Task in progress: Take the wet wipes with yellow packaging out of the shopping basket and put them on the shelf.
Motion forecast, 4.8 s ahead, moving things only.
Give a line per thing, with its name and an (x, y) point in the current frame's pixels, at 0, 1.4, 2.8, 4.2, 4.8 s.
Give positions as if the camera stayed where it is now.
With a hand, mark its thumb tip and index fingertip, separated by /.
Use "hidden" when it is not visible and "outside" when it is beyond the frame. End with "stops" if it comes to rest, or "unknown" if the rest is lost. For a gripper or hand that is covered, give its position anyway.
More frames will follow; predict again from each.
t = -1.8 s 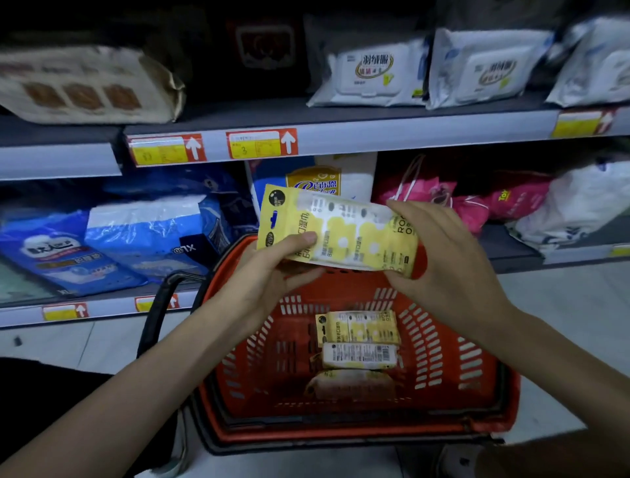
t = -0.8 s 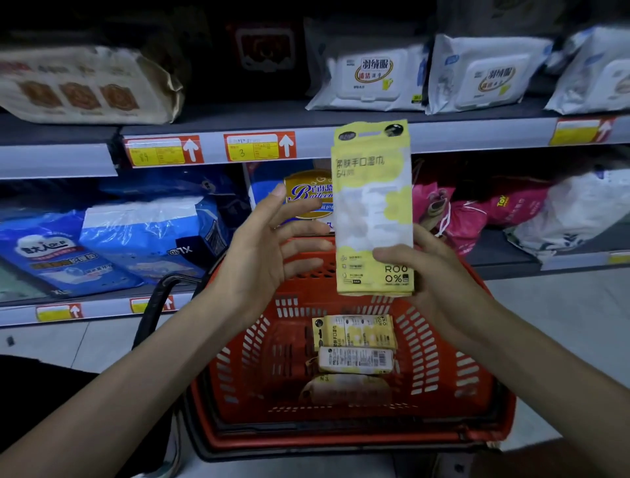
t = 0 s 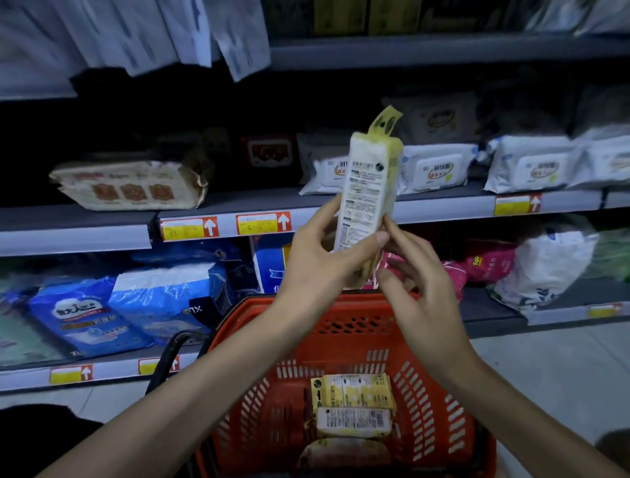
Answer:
yellow wet wipes pack: (367, 197) outside outside stops
yellow wet wipes pack: (352, 422) (352, 422) (352, 422) (352, 422) (362, 410)
left hand: (381, 237)/(365, 197) outside (391, 89)/(374, 13) (339, 431)/(339, 399) (343, 414)/(341, 392)
right hand: (378, 265)/(387, 214) outside (413, 97)/outside (413, 424)/(394, 400) (411, 410)/(396, 390)

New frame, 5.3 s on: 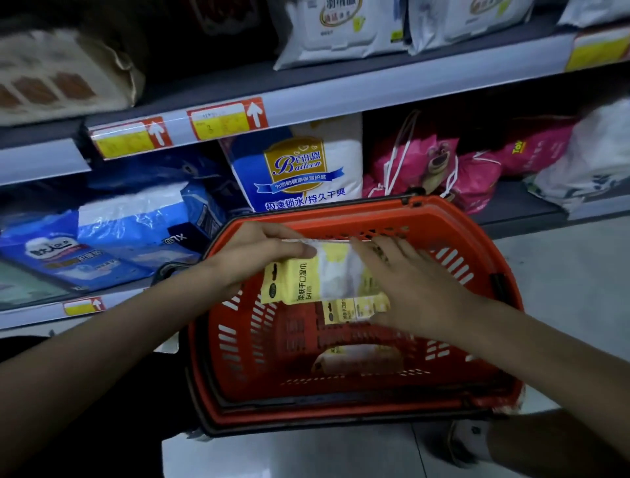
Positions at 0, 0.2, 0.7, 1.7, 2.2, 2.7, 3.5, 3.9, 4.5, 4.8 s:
yellow wet wipes pack: (323, 273) (316, 263) (320, 217) (365, 207) (368, 118) outside hidden outside outside outside
left hand: (313, 255)/(308, 250) (306, 241)/(303, 242) (261, 197)/(294, 228) (299, 201)/(325, 210) (345, 193)/(335, 137) outside outside outside outside outside
right hand: (368, 317)/(354, 233) (349, 307)/(349, 218) (331, 254)/(333, 212) (389, 199)/(356, 189) (400, 154)/(390, 107) outside unknown

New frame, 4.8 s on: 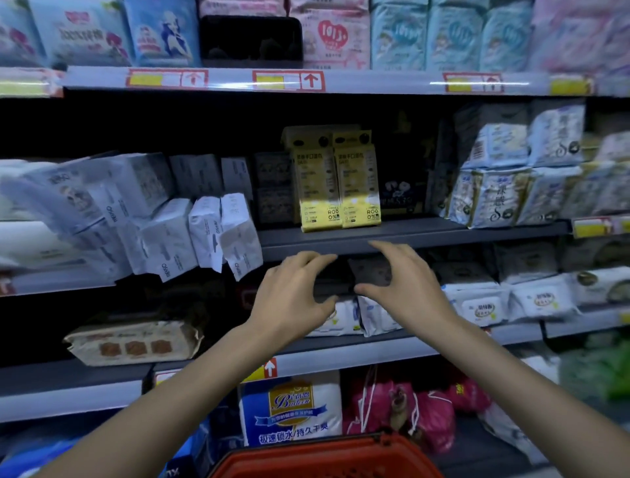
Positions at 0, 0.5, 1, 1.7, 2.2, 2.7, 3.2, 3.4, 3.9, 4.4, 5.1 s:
yellow wet wipes pack: outside outside outside outside outside outside (327, 471) outside (343, 460) (304, 431) (345, 301)
left hand: (338, 296)/(334, 251) (337, 432)/(325, 371) outside outside outside outside (291, 456)/outside (299, 464)/outside (321, 477)/(320, 453) (321, 462)/(322, 447) (343, 339)/(335, 315)
right hand: (353, 283)/(370, 236) (360, 438)/(371, 369) outside outside outside outside outside/(331, 477) outside/(338, 469) (339, 470)/(335, 447) (328, 448)/(326, 409) (359, 347)/(375, 300)

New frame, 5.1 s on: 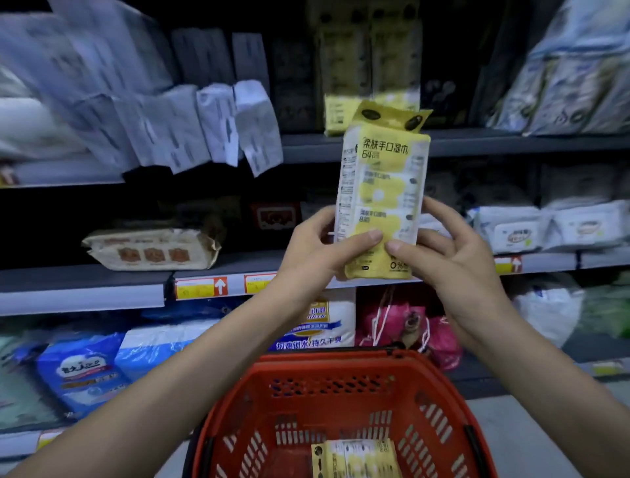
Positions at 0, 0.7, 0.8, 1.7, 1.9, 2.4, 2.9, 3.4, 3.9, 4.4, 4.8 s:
yellow wet wipes pack: (381, 192) (411, 55) (410, 55) (397, 90) stops
yellow wet wipes pack: (356, 460) (356, 460) (356, 460) (356, 460) (356, 460) (356, 460) (356, 460) (356, 460) (368, 460) (364, 456) (351, 420)
left hand: (374, 237)/(364, 214) (401, 75)/(388, 58) (405, 69)/(385, 51) (397, 134)/(384, 93) (392, 158)/(376, 106) (374, 289)/(365, 231) (348, 434)/(347, 385) outside/(348, 438) (340, 468)/(343, 445) outside/(343, 437) (333, 450)/(336, 394)
right hand: (392, 244)/(413, 198) (426, 81)/(452, 45) (428, 78)/(452, 42) (410, 126)/(435, 84) (402, 156)/(433, 102) (389, 302)/(403, 225) (383, 448)/(375, 380) outside/(395, 469) outside outside/(401, 469) (381, 467)/(369, 391)

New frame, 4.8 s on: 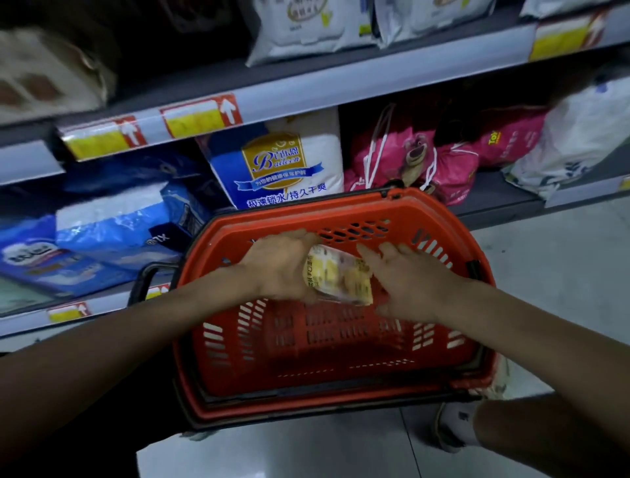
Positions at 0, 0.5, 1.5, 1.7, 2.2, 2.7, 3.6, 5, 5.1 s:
yellow wet wipes pack: (335, 274) (298, 254) (327, 169) (347, 127) (326, 31) outside hidden outside outside
left hand: (317, 302)/(320, 249) (299, 249)/(303, 254) (276, 180)/(276, 175) (327, 179)/(315, 139) (368, 114)/(357, 78) outside unknown
right hand: (371, 311)/(358, 241) (338, 275)/(333, 236) (335, 201)/(330, 189) (339, 167)/(355, 149) (378, 126)/(378, 56) unknown

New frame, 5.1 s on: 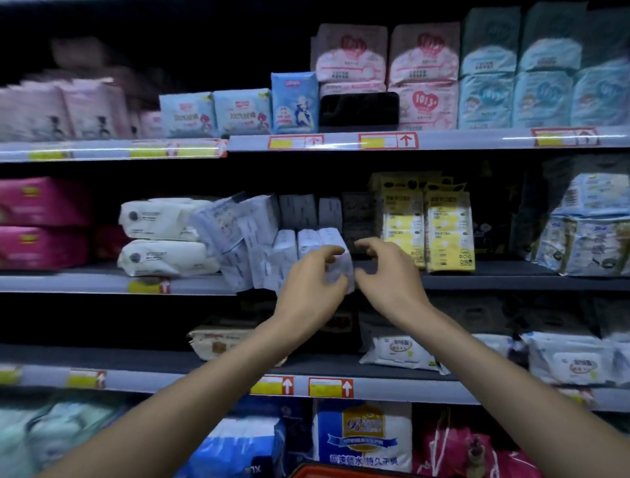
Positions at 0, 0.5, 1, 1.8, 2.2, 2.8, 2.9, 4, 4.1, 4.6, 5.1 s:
white wet wipes pack: (167, 258) (167, 258) (168, 257) (181, 255) (165, 257) stops
left hand: (343, 272)/(341, 245) (135, 256)/(131, 242) (128, 223)/(129, 221) (158, 236)/(132, 217) (182, 250)/(158, 226) (239, 236)/(210, 220) (245, 239)/(218, 220) (248, 253)/(210, 231) (248, 247)/(214, 226) (242, 257)/(226, 227) (238, 213)/(241, 207)
right hand: (359, 266)/(356, 238) (167, 279)/(170, 249) (157, 271)/(189, 226) (193, 287)/(191, 239) (192, 293)/(167, 254) (301, 268)/(326, 226) (306, 261)/(327, 226) (273, 259)/(313, 228) (272, 259)/(313, 229) (272, 260)/(309, 231) (246, 212)/(253, 209)

